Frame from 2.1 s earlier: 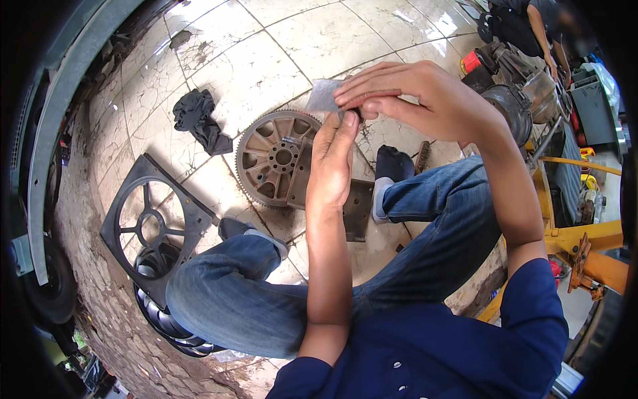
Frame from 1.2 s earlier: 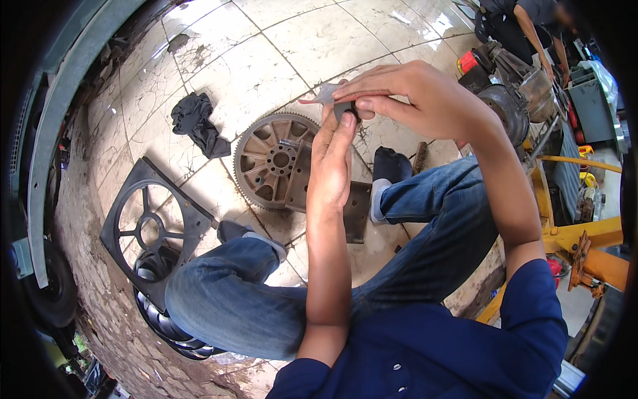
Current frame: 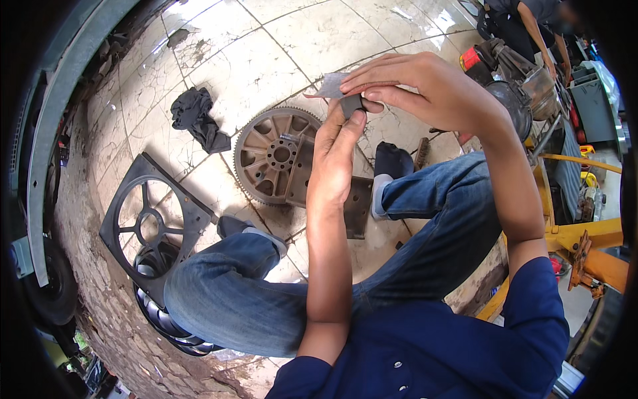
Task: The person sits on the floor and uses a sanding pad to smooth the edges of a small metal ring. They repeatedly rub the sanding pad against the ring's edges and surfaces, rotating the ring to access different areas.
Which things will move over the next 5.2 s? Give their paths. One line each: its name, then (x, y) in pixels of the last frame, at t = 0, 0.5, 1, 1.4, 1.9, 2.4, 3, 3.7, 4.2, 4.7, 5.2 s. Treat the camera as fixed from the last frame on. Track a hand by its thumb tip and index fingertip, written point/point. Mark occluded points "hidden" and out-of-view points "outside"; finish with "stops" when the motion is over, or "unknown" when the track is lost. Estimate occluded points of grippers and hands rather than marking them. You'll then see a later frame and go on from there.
red and grey sanding pad: (337, 87) (343, 87) (345, 89) (335, 103) (344, 100) (340, 97) (340, 92) (336, 100) (349, 88) (341, 106) (342, 89)
small dark metal ring: (352, 105) (363, 107) (366, 107) (359, 116) (371, 111) (363, 110) (365, 107) (368, 113) (369, 105) (365, 112) (366, 103)
left hand: (359, 113)/(362, 91) (371, 114)/(378, 112) (373, 113)/(383, 125) (364, 114)/(382, 117) (371, 113)/(388, 124) (358, 109)/(383, 115) (368, 114)/(387, 111) (363, 117)/(384, 105) (360, 112)/(385, 106) (355, 110)/(379, 100) (362, 112)/(383, 105)
right hand: (369, 99)/(348, 92) (377, 105)/(354, 96) (377, 104)/(354, 97) (378, 103)/(355, 96) (389, 99)/(361, 92) (387, 97)/(358, 91) (382, 95)/(356, 88) (377, 100)/(354, 89) (381, 89)/(361, 80) (389, 98)/(359, 92) (386, 90)/(362, 81)

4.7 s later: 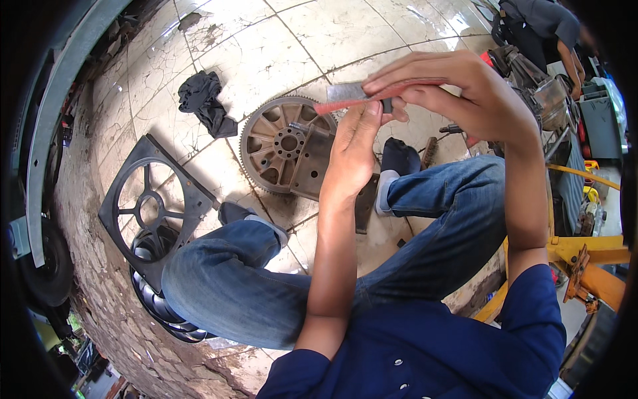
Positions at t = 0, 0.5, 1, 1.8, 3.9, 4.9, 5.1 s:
red and grey sanding pad: (361, 96) (363, 79) (358, 91) (366, 80) (367, 85) (368, 84) (360, 91)
left hand: (374, 102)/(397, 94) (382, 104)/(401, 99) (372, 99)/(397, 101) (385, 107)/(403, 106) (381, 106)/(403, 112) (384, 103)/(403, 113) (374, 105)/(400, 103)

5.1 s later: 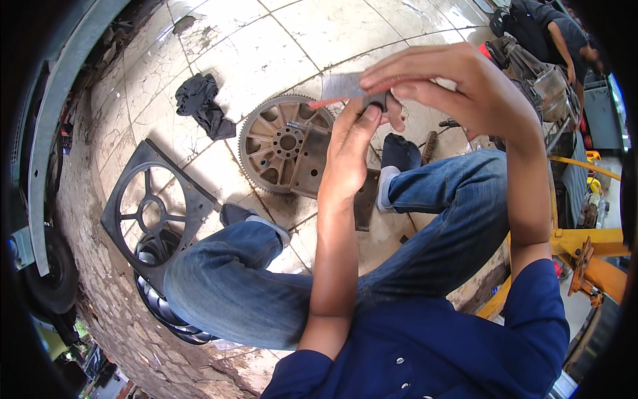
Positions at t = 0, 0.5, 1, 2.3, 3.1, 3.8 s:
red and grey sanding pad: (353, 88) (350, 78) (355, 66) (335, 67) (353, 94) (346, 125)
small dark metal ring: (375, 101) (376, 95) (385, 87) (349, 94) (292, 128) (274, 159)
left hand: (368, 102)/(395, 98) (376, 99)/(391, 100) (381, 99)/(393, 87) (324, 87)/(343, 80) (303, 120)/(297, 123) (303, 159)/(296, 157)
right hand: (401, 89)/(375, 78) (395, 83)/(371, 72) (399, 75)/(376, 64) (373, 87)/(351, 70) (373, 94)/(360, 85) (366, 119)/(350, 116)

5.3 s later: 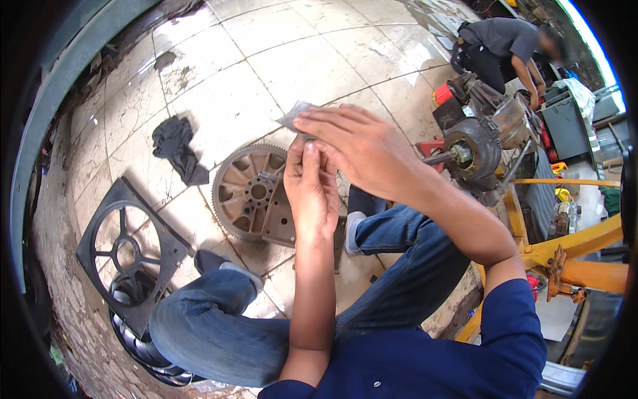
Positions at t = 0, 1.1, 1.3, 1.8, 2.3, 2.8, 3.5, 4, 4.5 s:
red and grey sanding pad: (299, 118) (281, 130) (275, 137) (282, 134) (289, 130) (288, 131) (291, 128) (295, 129) (300, 132)
small dark metal ring: (308, 139) (295, 146) (282, 156) (287, 155) (303, 149) (292, 155) (309, 153) (302, 151) (313, 154)
left hand: (304, 149)/(304, 133) (291, 153)/(295, 139) (282, 153)/(282, 142) (289, 155)/(286, 142) (301, 157)/(294, 141) (298, 153)/(294, 140) (317, 151)/(309, 141) (305, 153)/(305, 141) (310, 150)/(310, 140)
right hand: (319, 151)/(301, 127) (308, 160)/(284, 140) (302, 164)/(280, 143) (302, 164)/(284, 140) (307, 154)/(288, 137) (313, 156)/(290, 137) (316, 152)/(296, 136) (316, 155)/(301, 136) (318, 157)/(303, 140)

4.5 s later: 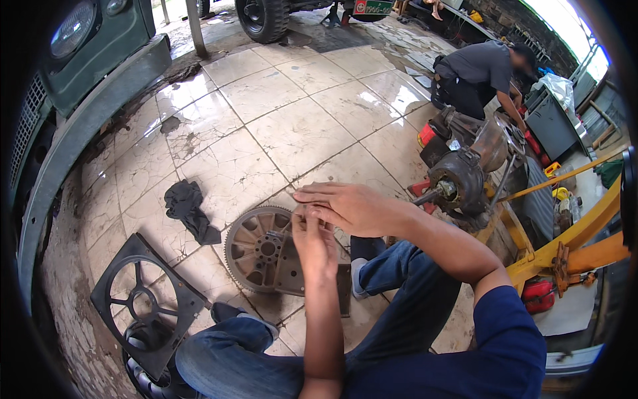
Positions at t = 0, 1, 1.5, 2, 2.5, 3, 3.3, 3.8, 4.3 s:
small dark metal ring: (310, 210) (310, 209) (291, 212) (305, 206) (289, 216) (307, 209) (304, 210) (296, 212) (303, 211)
left hand: (308, 208)/(307, 199) (314, 209)/(311, 198) (296, 209)/(295, 198) (304, 211)/(302, 197) (297, 214)/(291, 204) (315, 212)/(299, 201) (310, 211)/(297, 203) (307, 212)/(299, 204) (312, 210)/(304, 202)

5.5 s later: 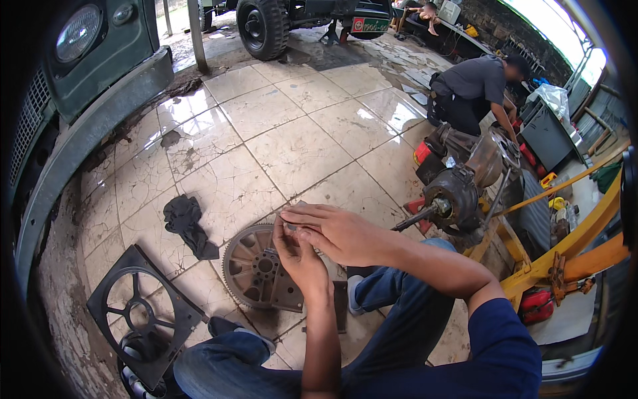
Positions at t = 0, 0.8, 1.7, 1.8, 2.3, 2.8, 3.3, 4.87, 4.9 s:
red and grey sanding pad: (285, 211) (283, 214) (306, 216) (306, 218) (310, 214) (305, 210) (306, 212) (300, 216) (298, 222)
small dark metal ring: (290, 226) (291, 231) (303, 221) (300, 223) (305, 220) (311, 220) (317, 217) (305, 233) (300, 235)
left hand: (298, 229)/(285, 215) (298, 230)/(285, 217) (312, 227)/(297, 218) (311, 228)/(295, 218) (309, 227)/(298, 218) (321, 225)/(307, 217) (323, 226)/(310, 215) (317, 229)/(309, 224) (312, 229)/(305, 224)
right hand: (302, 233)/(285, 213) (303, 236)/(286, 216) (308, 222)/(290, 207) (308, 221)/(293, 212) (308, 218)/(295, 210) (307, 213)/(291, 205) (314, 211)/(297, 199) (305, 223)/(292, 213) (304, 224)/(290, 212)

